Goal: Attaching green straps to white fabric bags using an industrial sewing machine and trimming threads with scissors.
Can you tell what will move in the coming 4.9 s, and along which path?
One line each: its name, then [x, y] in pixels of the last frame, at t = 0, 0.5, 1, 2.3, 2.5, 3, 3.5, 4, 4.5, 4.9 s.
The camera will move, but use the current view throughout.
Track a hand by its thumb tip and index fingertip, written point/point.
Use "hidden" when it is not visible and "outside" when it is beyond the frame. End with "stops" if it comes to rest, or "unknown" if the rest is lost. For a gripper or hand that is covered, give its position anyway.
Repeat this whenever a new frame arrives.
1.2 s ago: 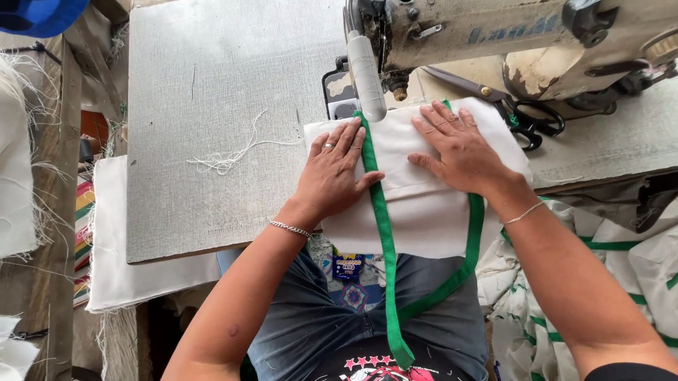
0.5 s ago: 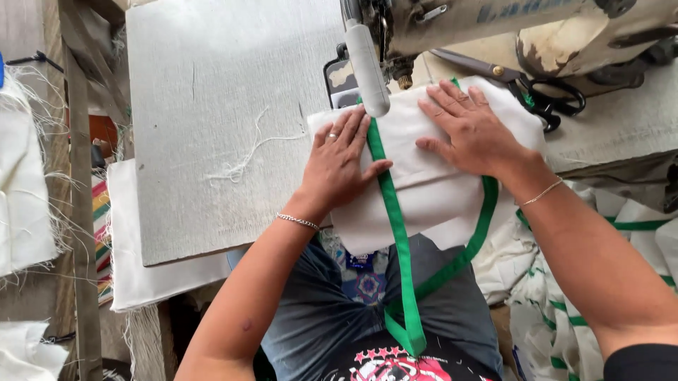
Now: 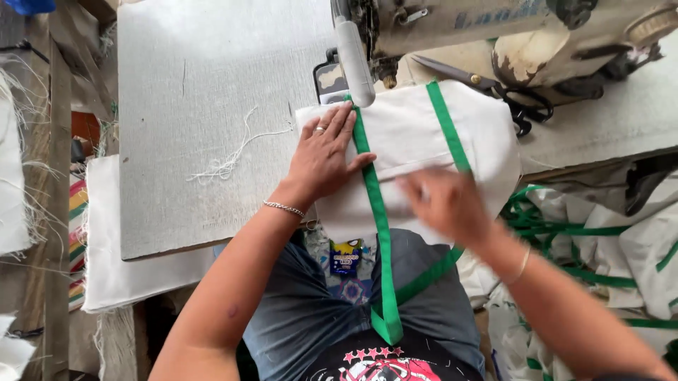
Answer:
white fabric bag with green straps: [408, 166] [405, 170] [403, 174] [401, 160] [401, 148] [388, 117] [382, 120] [388, 122] [386, 119] [390, 115]
left hand: [375, 158]/[353, 115] [369, 204]/[377, 186] [364, 220]/[372, 202] [357, 213]/[364, 186] [353, 193]/[363, 164] [343, 132]/[349, 110] [362, 168]/[364, 138] [366, 208]/[372, 183] stops
right hand: [401, 189]/[405, 187] [383, 264]/[388, 287] [376, 225]/[375, 194] [398, 222]/[367, 196] [394, 200]/[367, 176] [380, 138]/[377, 140] [374, 241]/[377, 227] [379, 263]/[377, 280] [385, 182]/[383, 157] [442, 272]/[439, 273]

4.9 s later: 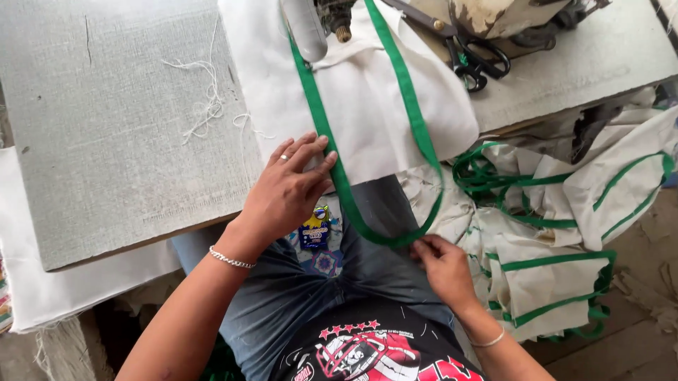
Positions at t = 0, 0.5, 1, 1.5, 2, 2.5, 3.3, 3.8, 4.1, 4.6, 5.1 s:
white fabric bag with green straps: [350, 79] [350, 82] [349, 83] [350, 85] [349, 86] [349, 82] [353, 80] [354, 74] [336, 31] [318, 24] [267, 131]
left hand: [330, 182]/[339, 158] [328, 184]/[335, 160] [328, 183]/[338, 159] [333, 201]/[339, 175] [331, 195]/[338, 182] [334, 194]/[338, 185] [320, 173]/[332, 147] [306, 165]/[327, 141] [296, 115]/[309, 98] [288, 19]/[287, 23] [278, 143]/[263, 154]
right hand: [414, 241]/[411, 242] [462, 242]/[454, 241] [458, 227]/[442, 226] [381, 152]/[387, 119] [350, 218]/[348, 226] [348, 183]/[345, 180] [349, 185]/[334, 175] [357, 177]/[331, 160] [337, 128]/[319, 121] [344, 120]/[322, 106] [404, 188]/[400, 177]

